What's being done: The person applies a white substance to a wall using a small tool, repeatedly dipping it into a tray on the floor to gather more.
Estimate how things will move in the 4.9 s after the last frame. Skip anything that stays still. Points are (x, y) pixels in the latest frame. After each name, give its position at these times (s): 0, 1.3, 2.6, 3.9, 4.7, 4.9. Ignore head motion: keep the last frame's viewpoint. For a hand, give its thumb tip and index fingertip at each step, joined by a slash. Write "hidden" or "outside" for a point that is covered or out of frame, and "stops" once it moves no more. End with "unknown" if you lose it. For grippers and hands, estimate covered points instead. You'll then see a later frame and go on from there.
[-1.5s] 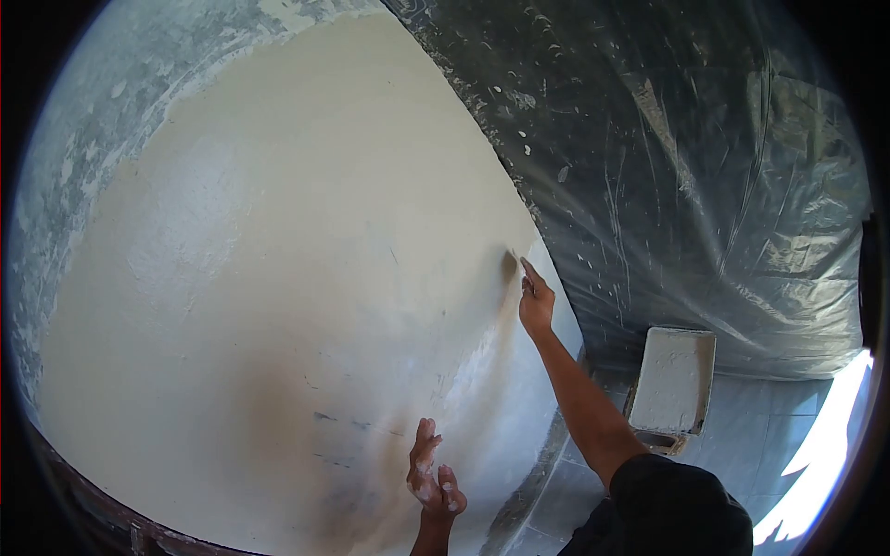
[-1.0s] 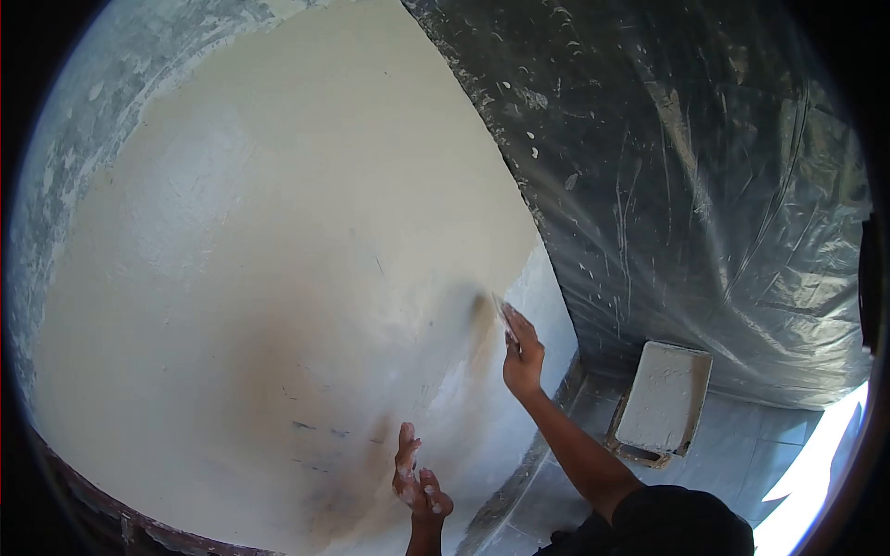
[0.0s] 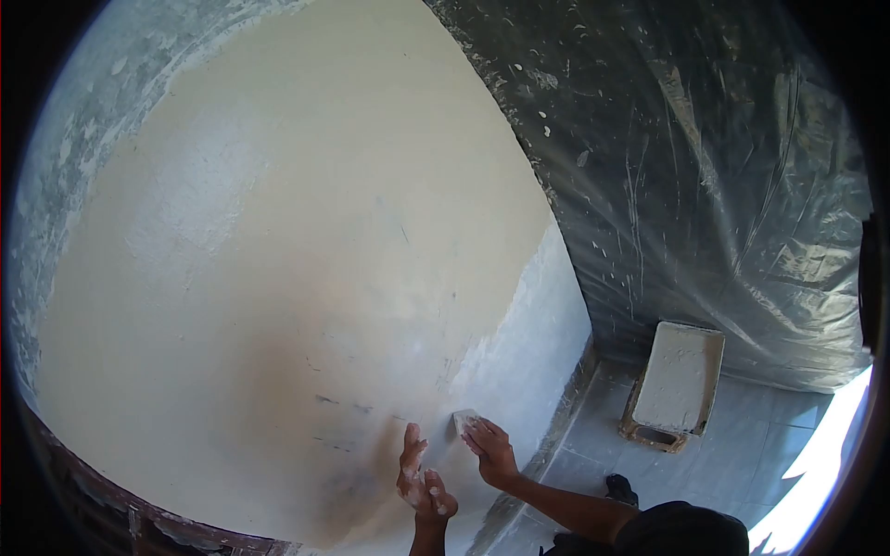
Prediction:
small plaster-covered scraper: (466, 424) (445, 457) (514, 324) (501, 352) (572, 463) (637, 460)
left hand: (429, 472)/(424, 444) (400, 526)/(398, 500) (425, 489)/(417, 462) unknown
right hand: (473, 442)/(463, 430) (458, 472)/(452, 454) (526, 349)/(519, 327) (495, 386)/(497, 360) (582, 471)/(575, 453) (644, 464)/(638, 447)

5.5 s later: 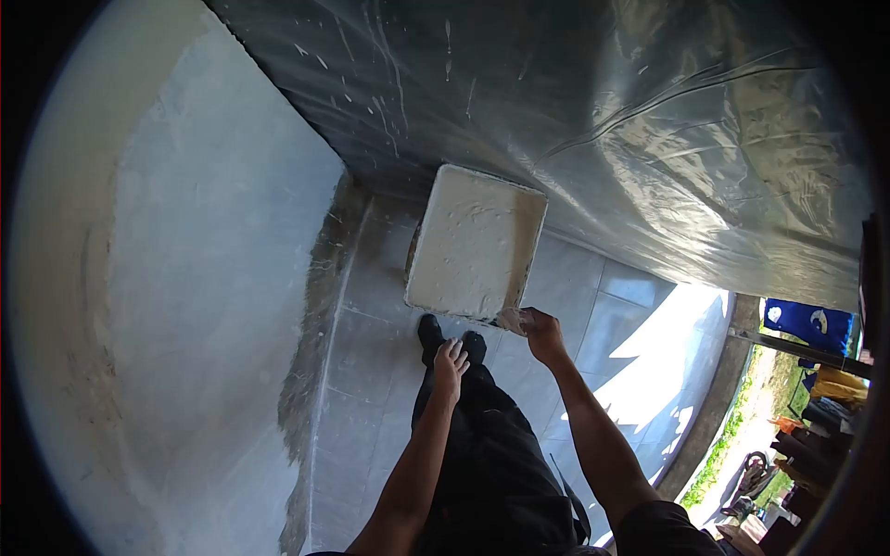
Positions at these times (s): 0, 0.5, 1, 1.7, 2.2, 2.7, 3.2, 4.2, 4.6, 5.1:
small plaster-covered scraper: (516, 321) (484, 309) (482, 314) (540, 309) (458, 337) (175, 300) (110, 400) (156, 471) (74, 348) (68, 231)
left hand: (446, 341)/(453, 338) (442, 318)/(476, 318) (443, 315)/(478, 314) (435, 340)/(450, 342) (329, 379)/(350, 352) (168, 492)/(150, 474) (143, 542)/(119, 519) unknown
right hand: (526, 325)/(521, 313) (498, 313)/(485, 303) (492, 319)/(480, 310) (552, 314)/(544, 296) (473, 353)/(458, 312) (188, 313)/(172, 286) (140, 412)/(106, 402) (175, 464)/(154, 461) (104, 371)/(73, 353) (87, 271)/(62, 238)

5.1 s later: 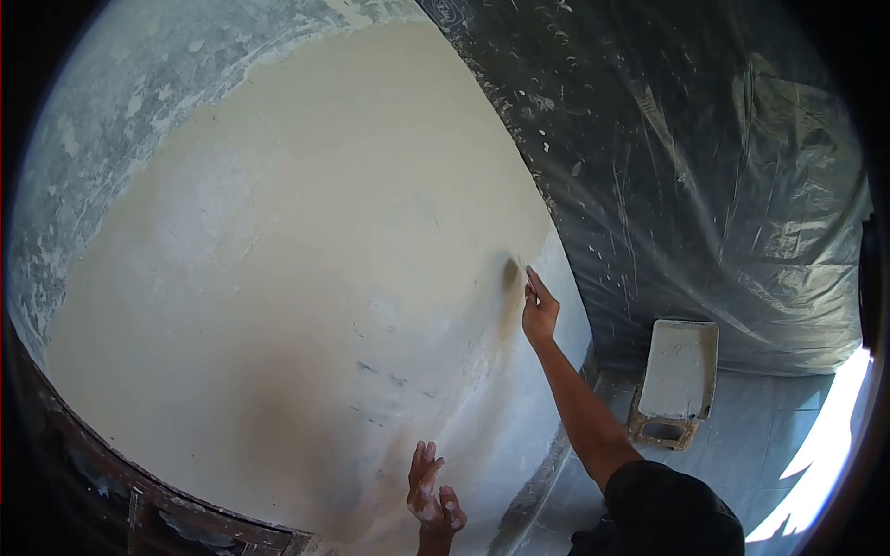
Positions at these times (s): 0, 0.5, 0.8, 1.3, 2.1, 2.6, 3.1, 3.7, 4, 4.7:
small plaster-covered scraper: (526, 275) (529, 298) (477, 413) (485, 335) (449, 443) (477, 395) (511, 325) (475, 343) (465, 412) (525, 290)
left hand: (445, 486)/(439, 460) (458, 467)/(452, 439) (462, 464)/(453, 437) (443, 482)/(437, 456) (432, 494)/(427, 467) (447, 468)/(442, 443) (449, 468)/(443, 441) (451, 478)/(449, 453) (432, 493)/(429, 467) (435, 504)/(433, 480)
right hand: (523, 298)/(522, 275) (532, 327)/(528, 305) (484, 431)/(476, 415) (494, 359)/(491, 335) (475, 444)/(464, 428) (490, 412)/(482, 394) (514, 347)/(514, 326) (480, 370)/(481, 344) (476, 434)/(470, 416) (525, 318)/(525, 298)

